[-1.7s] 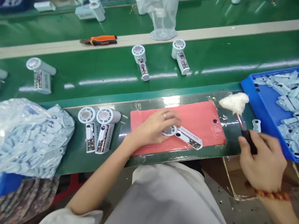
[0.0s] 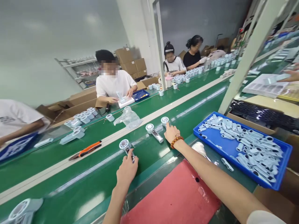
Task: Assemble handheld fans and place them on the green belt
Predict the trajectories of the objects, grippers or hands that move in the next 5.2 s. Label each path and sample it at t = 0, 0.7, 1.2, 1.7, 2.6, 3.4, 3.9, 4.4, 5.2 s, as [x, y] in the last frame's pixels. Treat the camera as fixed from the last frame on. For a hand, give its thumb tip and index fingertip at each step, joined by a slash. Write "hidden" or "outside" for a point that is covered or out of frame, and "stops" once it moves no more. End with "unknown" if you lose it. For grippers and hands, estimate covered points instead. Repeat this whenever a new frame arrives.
light blue handheld fan: [166, 124] [175, 123] stops
light blue handheld fan: [154, 133] [159, 154] [180, 199] [186, 205] [182, 205] [179, 206] [192, 221] [193, 220] [192, 218]
light blue handheld fan: [128, 150] [137, 148] stops
small fan cover with black button: hidden hidden [258, 160] [217, 170] [183, 205] [182, 205] hidden hidden hidden
left hand: [134, 156]/[133, 150] [154, 166]/[154, 153] [174, 201]/[175, 192] [180, 214]/[180, 198] [183, 210]/[182, 199] [181, 207]/[182, 200] outside/[187, 210] outside/[187, 211] outside/[188, 211]
right hand: [165, 131]/[169, 126] [168, 166]/[167, 157] [249, 153]/[254, 157] [218, 178]/[209, 168] [188, 206]/[185, 208] [185, 207]/[185, 211] outside/[192, 210] outside/[195, 217] outside/[188, 212]

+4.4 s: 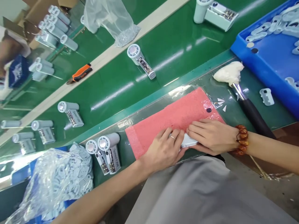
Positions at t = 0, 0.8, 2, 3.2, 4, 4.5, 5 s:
light blue handheld fan: [188, 140] [187, 137] [163, 147] [152, 51] [127, 67] [132, 69] [179, 29]
light blue handheld fan: [141, 61] [141, 61] [141, 61] [125, 74] [186, 120] stops
small fan cover with black button: hidden hidden hidden hidden outside outside [221, 127]
left hand: [188, 147]/[183, 133] [188, 147]/[184, 133] [173, 147]/[178, 127] [132, 71]/[124, 71] [172, 119]/[180, 107] [131, 83]/[144, 78] [177, 36]/[186, 46]
right hand: [190, 146]/[189, 137] [188, 145]/[184, 133] [185, 158]/[184, 134] [160, 73]/[165, 67] [298, 79]/[288, 81] outside [224, 135]/[216, 125]

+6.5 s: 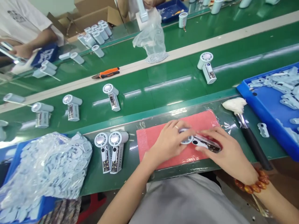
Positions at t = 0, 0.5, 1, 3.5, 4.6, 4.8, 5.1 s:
light blue handheld fan: [199, 141] [195, 149] [193, 147] [177, 76] stops
light blue handheld fan: [112, 96] [112, 96] [112, 96] [186, 132] [186, 155] [192, 162] [196, 165]
small fan cover with black button: hidden hidden hidden hidden [192, 152] [196, 159] [195, 169]
left hand: [191, 141]/[194, 137] [196, 156]/[191, 141] [196, 154]/[193, 140] [174, 135]/[179, 125] [188, 154]/[189, 144] [190, 160]/[188, 152] [193, 172]/[190, 150]
right hand: [197, 145]/[199, 135] [199, 154]/[197, 147] [197, 151]/[197, 141] unknown

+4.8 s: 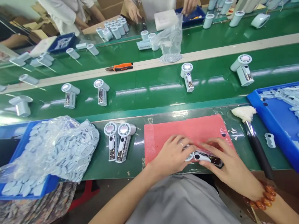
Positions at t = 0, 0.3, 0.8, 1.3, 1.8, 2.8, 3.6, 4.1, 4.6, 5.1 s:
light blue handheld fan: [202, 157] [201, 162] [204, 162] [203, 161] [202, 160] [201, 151] [206, 154] [207, 155] [198, 163] [195, 149]
small fan cover with black button: [201, 157] [200, 167] [199, 168] [199, 167] [199, 166] [201, 151] [207, 154] hidden hidden hidden
left hand: [195, 158]/[194, 150] [197, 170]/[196, 149] [199, 170]/[196, 154] [201, 169]/[197, 153] [198, 167]/[198, 153] [203, 157]/[203, 149] [208, 157]/[207, 151] [211, 160]/[207, 154] [197, 166]/[201, 152] [193, 154]/[189, 139]
right hand: [200, 160]/[199, 147] [200, 170]/[199, 156] [202, 171]/[198, 155] [202, 170]/[197, 155] [201, 168]/[196, 155] [216, 154]/[208, 160] [212, 158]/[221, 161] [207, 153]/[220, 161] [199, 167]/[198, 156] [193, 155]/[192, 142]

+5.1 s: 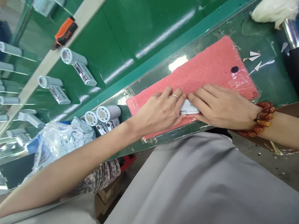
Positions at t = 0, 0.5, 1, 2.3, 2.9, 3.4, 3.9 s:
light blue handheld fan: [188, 108] [189, 107] [188, 104] outside outside outside outside
light blue handheld fan: [79, 66] [79, 66] [79, 66] [79, 66] [79, 66] [75, 37] [187, 106]
small fan cover with black button: hidden hidden hidden outside outside outside [201, 94]
left hand: [188, 115]/[182, 98] [190, 115]/[182, 99] [190, 112]/[184, 96] outside [131, 2]/[119, 0] [92, 57]/[100, 49] [183, 111]/[185, 92]
right hand: [189, 116]/[186, 100] [190, 113]/[184, 100] [189, 114]/[185, 97] outside unknown

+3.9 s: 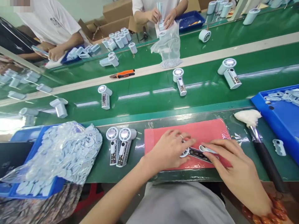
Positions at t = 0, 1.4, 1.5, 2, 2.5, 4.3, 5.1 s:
light blue handheld fan: [196, 154] [199, 165] [198, 166] [197, 167] [196, 165] [159, 86] [166, 85]
light blue handheld fan: [105, 96] [105, 96] [105, 96] [105, 96] [105, 96] [105, 96] [122, 93]
small fan cover with black button: [207, 149] [198, 172] [198, 173] [197, 172] hidden hidden hidden
left hand: [190, 156]/[195, 142] [194, 170]/[192, 160] [195, 174]/[195, 155] [198, 175]/[194, 156] [198, 172]/[196, 157] [164, 86]/[158, 86] [139, 93]/[136, 91]
right hand: [208, 153]/[202, 147] [196, 175]/[195, 156] [196, 176]/[196, 159] [199, 174]/[196, 160] [200, 171]/[199, 163] unknown

